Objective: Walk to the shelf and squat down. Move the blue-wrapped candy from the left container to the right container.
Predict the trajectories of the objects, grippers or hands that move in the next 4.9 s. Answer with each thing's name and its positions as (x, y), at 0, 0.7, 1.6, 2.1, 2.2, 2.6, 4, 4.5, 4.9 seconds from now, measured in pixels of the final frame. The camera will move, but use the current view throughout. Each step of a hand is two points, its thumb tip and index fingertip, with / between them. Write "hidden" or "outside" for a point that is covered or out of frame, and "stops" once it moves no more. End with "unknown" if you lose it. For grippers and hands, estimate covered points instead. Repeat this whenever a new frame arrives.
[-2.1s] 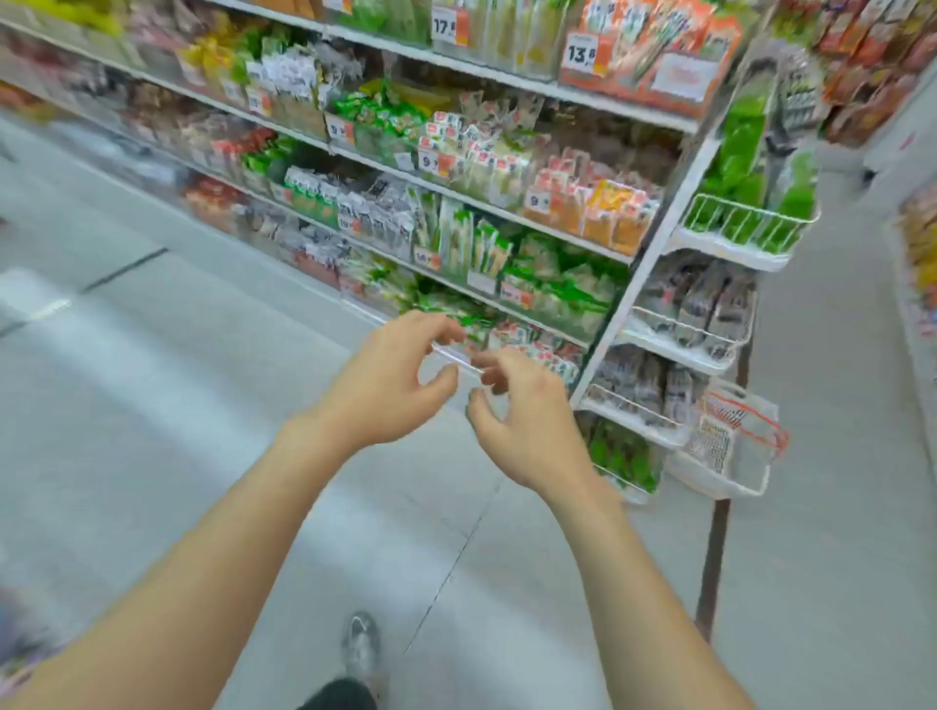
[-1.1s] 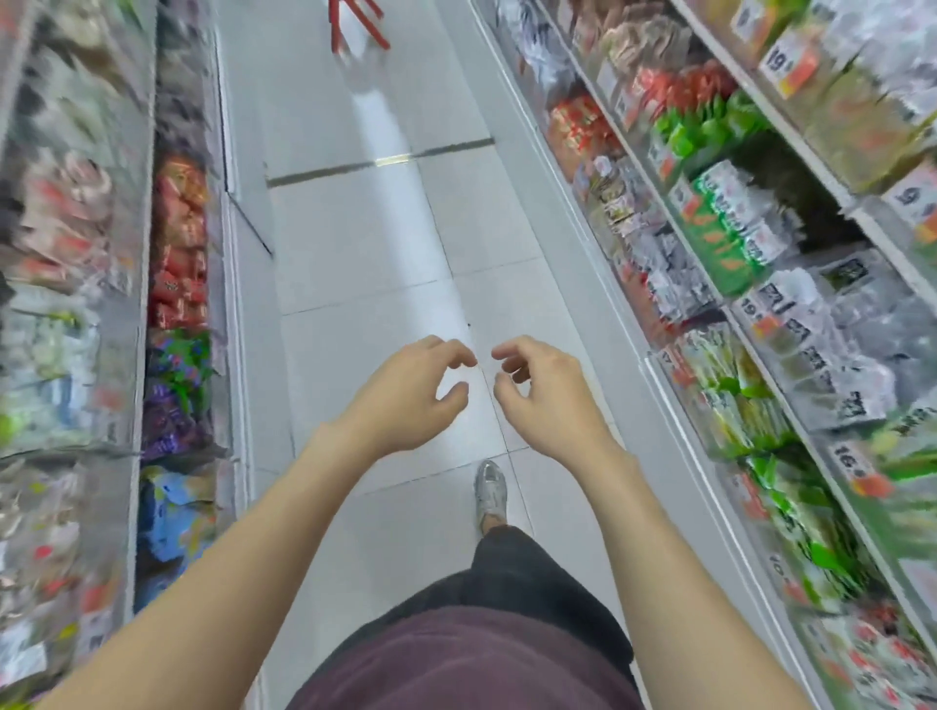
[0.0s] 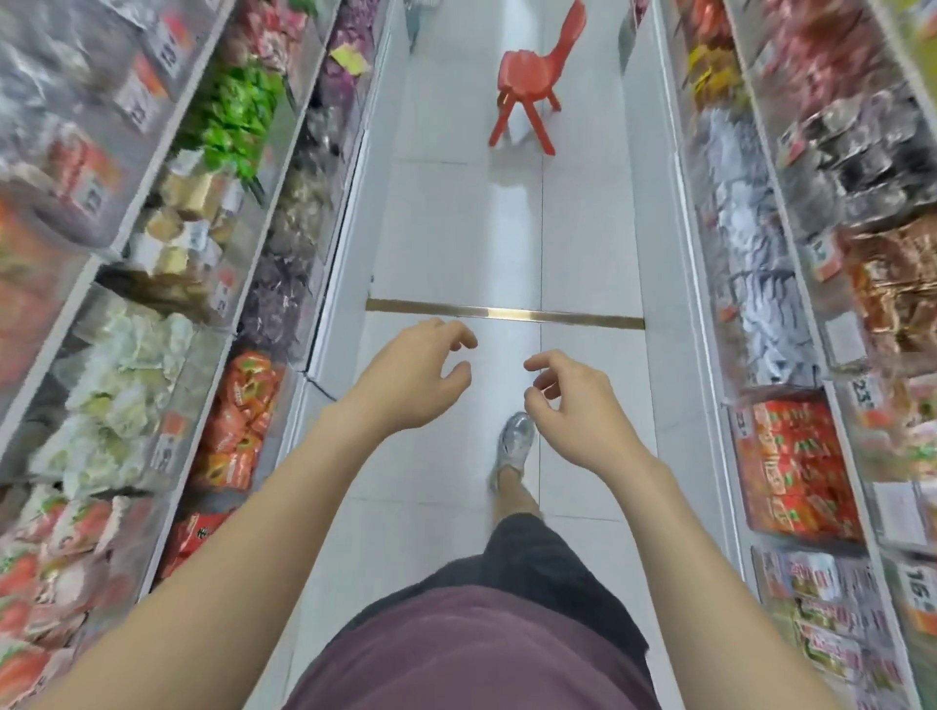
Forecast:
left hand: (462, 363)/(470, 344) (458, 26)/(459, 24) outside outside outside outside (382, 12)/(374, 5) (377, 20)/(377, 14) (381, 17)/(384, 6)
right hand: (533, 390)/(527, 368) (492, 21)/(484, 21) outside outside outside outside outside (388, 11)/outside (387, 4)/outside

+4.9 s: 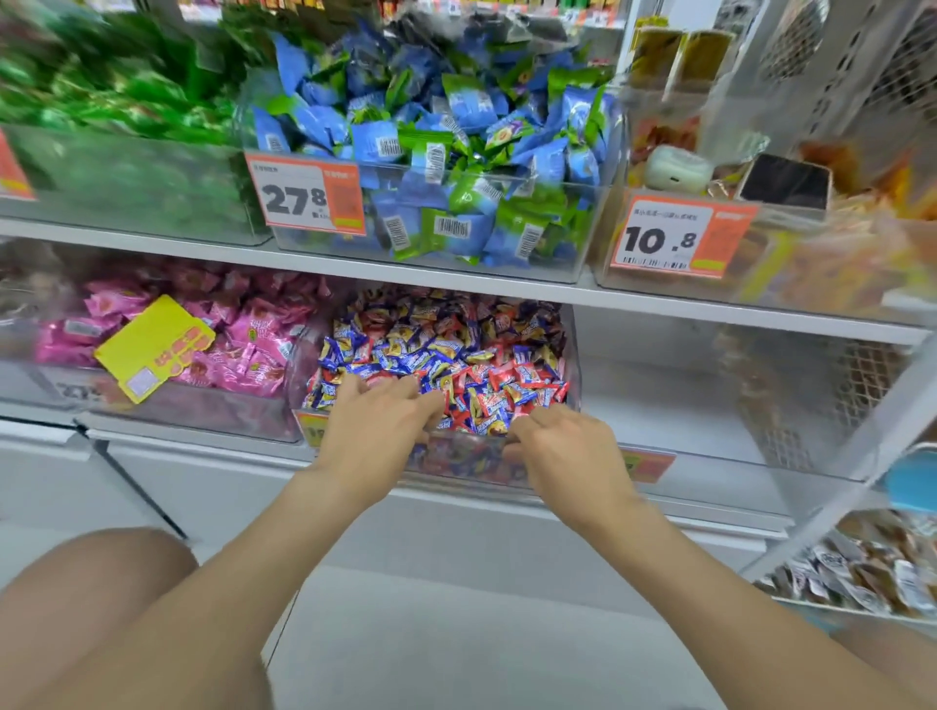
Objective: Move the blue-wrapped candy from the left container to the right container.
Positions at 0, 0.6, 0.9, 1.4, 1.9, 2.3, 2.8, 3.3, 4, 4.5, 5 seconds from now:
clear bin of mixed red and blue candies: (436, 384) (422, 395) stops
clear plastic bin with yellow 19.8 label: (710, 403) (710, 403) (705, 404) (720, 432) (710, 436) stops
handful of blue-wrapped candies: hidden hidden hidden hidden hidden hidden hidden hidden (429, 354) (446, 362) (463, 363)
left hand: (407, 433)/(417, 429) (588, 489)/(591, 455) (610, 498)/(615, 437) (575, 528)/(597, 480) (439, 472)/(456, 462) (441, 442)/(441, 441) (418, 406)/(440, 367) (398, 370)/(404, 351) (431, 369)/(437, 355) (454, 377)/(441, 367) (454, 366)/(477, 336)
right hand: (517, 459)/(535, 454) (685, 460)/(677, 427) (721, 455)/(690, 446) (716, 511)/(678, 481) (576, 445)/(566, 431) (552, 425)/(577, 428) (466, 451)/(463, 422) (467, 447)/(472, 430) (440, 399)/(431, 365) (504, 366)/(483, 378) (477, 429)/(527, 409)

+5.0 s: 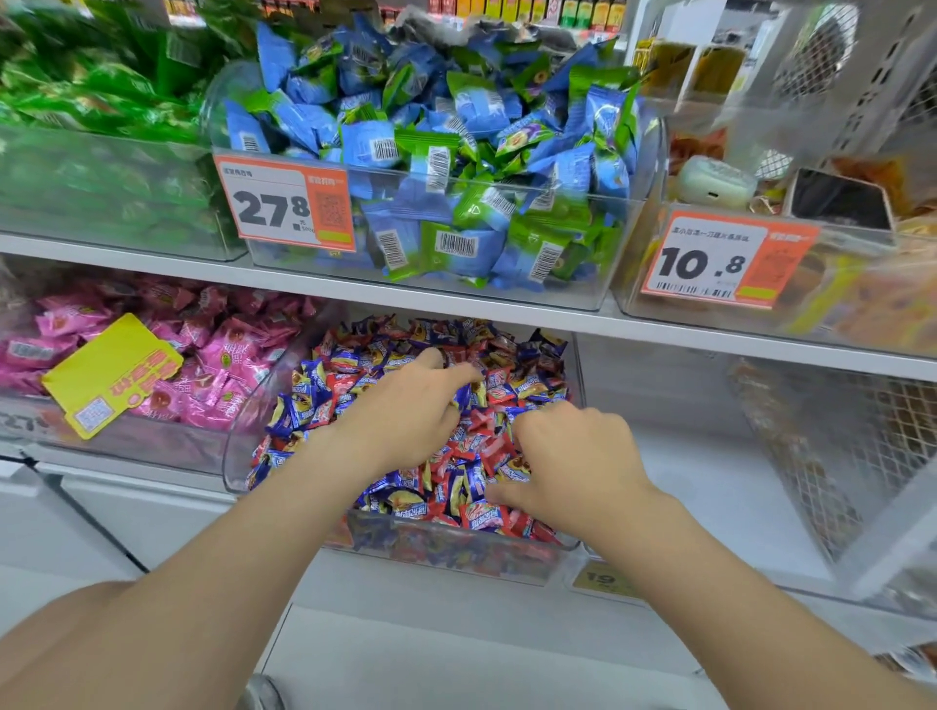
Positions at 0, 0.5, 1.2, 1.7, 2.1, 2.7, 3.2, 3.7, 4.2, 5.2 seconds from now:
handful of blue-wrapped candies: (464, 397) (463, 401) (666, 512) hidden hidden hidden hidden hidden hidden hidden
handful of blue-wrapped candies: (520, 425) (606, 390) (624, 521) (624, 521) (624, 521) (624, 521) (624, 521) (624, 521) (624, 521) hidden
handful of blue-wrapped candies: hidden hidden hidden hidden hidden (560, 384) (549, 433) (576, 386) (635, 437) (651, 517)
handful of blue-wrapped candies: hidden hidden hidden hidden hidden hidden (456, 408) (517, 403) (552, 406) hidden
left hand: (453, 401)/(480, 366) (501, 405)/(499, 399) (696, 477)/(695, 447) (470, 396)/(499, 376) (462, 421)/(470, 371) (467, 387)/(488, 352) (465, 423)/(461, 384) (519, 404)/(519, 393) (568, 416)/(564, 395) (611, 449)/(610, 453)
right hand: (480, 477)/(539, 455) (614, 402)/(639, 440) (757, 464)/(719, 454) (533, 413)/(527, 379) (507, 421)/(505, 385) (579, 394)/(538, 382) (543, 452)/(536, 428) (579, 384)/(597, 406) (626, 426)/(632, 420) (679, 449)/(640, 456)

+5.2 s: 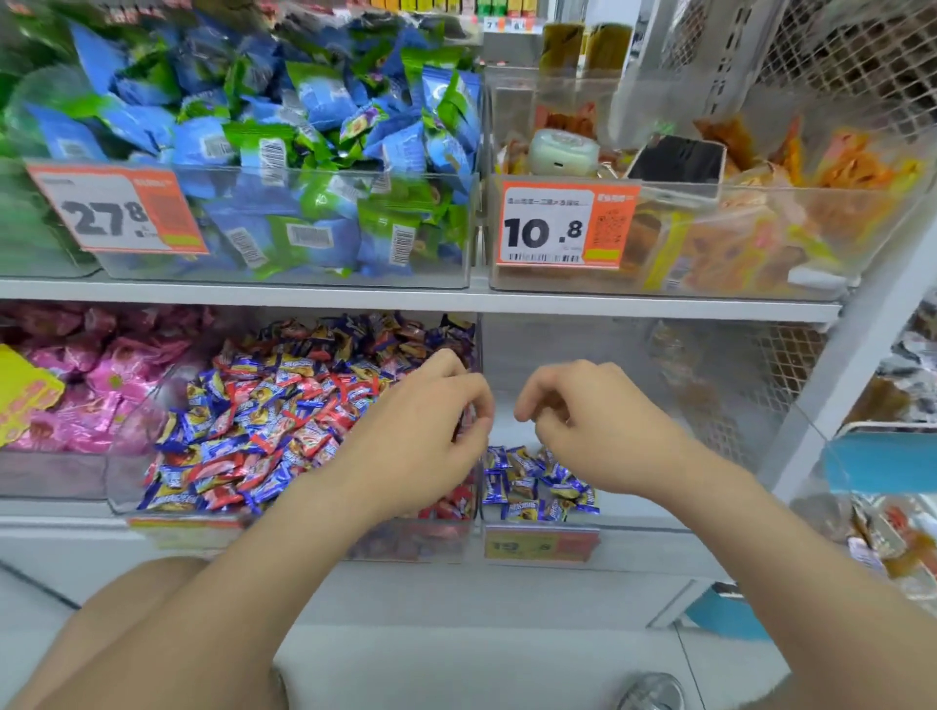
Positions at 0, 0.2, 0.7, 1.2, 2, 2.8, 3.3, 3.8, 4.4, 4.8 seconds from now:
left hand: (491, 420)/(490, 425) (344, 430)/(365, 423) (288, 516)/(293, 454) (280, 437)/(301, 423) (300, 459)/(280, 446) (291, 408)/(287, 413) (271, 399)/(279, 407) (277, 436)/(265, 390) (273, 453)/(265, 396) (276, 438)/(266, 397)
right hand: (558, 413)/(523, 424) (428, 432)/(401, 440) (354, 483)/(365, 431) (411, 437)/(357, 366) (327, 445)/(350, 449) (374, 413)/(361, 419) (345, 508)/(345, 453) (355, 455)/(375, 426) (366, 402)/(367, 404) (312, 373)/(295, 366)

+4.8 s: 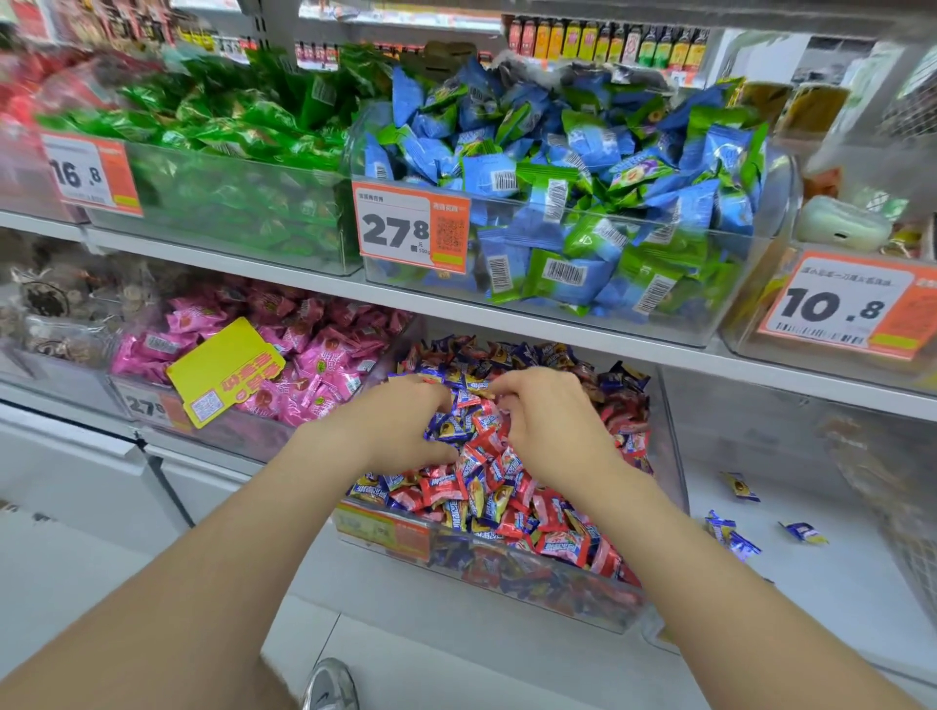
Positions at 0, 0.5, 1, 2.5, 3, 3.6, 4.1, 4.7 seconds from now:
handful of blue-wrapped candies: hidden hidden hidden (495, 412) (473, 425) (758, 493) (813, 605) hidden
handful of blue-wrapped candies: hidden hidden (408, 413) hidden (388, 441) (563, 467) (783, 545) hidden
left hand: (460, 453)/(447, 410) (435, 385)/(416, 403) (416, 426)/(392, 416) (390, 399)/(408, 414) (387, 450)/(353, 456) (606, 480)/(569, 486) (799, 555)/(786, 515) (487, 462)/(465, 438)
right hand: (508, 398)/(488, 387) (502, 378)/(518, 394) (459, 417)/(489, 423) (472, 413)/(488, 394) (454, 421)/(450, 407) (697, 471)/(699, 486) (810, 511)/(781, 511) (582, 475)/(548, 472)

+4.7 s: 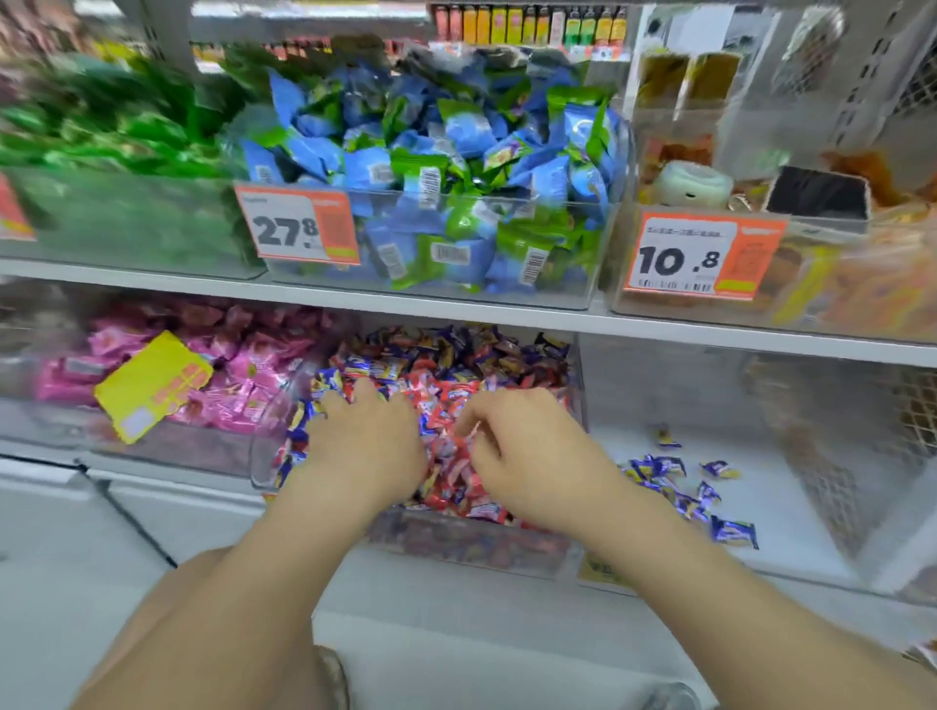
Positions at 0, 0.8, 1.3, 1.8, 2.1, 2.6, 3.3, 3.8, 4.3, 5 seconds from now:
handful of blue-wrapped candies: hidden (337, 394) (413, 350) (434, 361) (425, 363) (411, 367) (431, 374) (411, 419) (488, 367) (711, 483)
handful of blue-wrapped candies: hidden hidden hidden hidden hidden (355, 414) (357, 402) (358, 393) (378, 378) (669, 466)
left hand: (408, 440)/(389, 421) (305, 445)/(308, 414) (331, 452)/(339, 430) (339, 385)/(339, 383) (357, 423)/(349, 403) (365, 420)/(339, 417) (392, 429)/(368, 418) (369, 399)/(369, 392) (403, 376)/(398, 395) (658, 473)/(663, 435)
right hand: (486, 439)/(458, 440) (306, 428)/(309, 398) (400, 361)/(422, 327) (403, 342)/(446, 388) (387, 364)/(386, 373) (399, 361)/(408, 371) (387, 374)/(424, 394) (375, 424)/(389, 413) (441, 365)/(453, 398) (700, 442)/(694, 450)

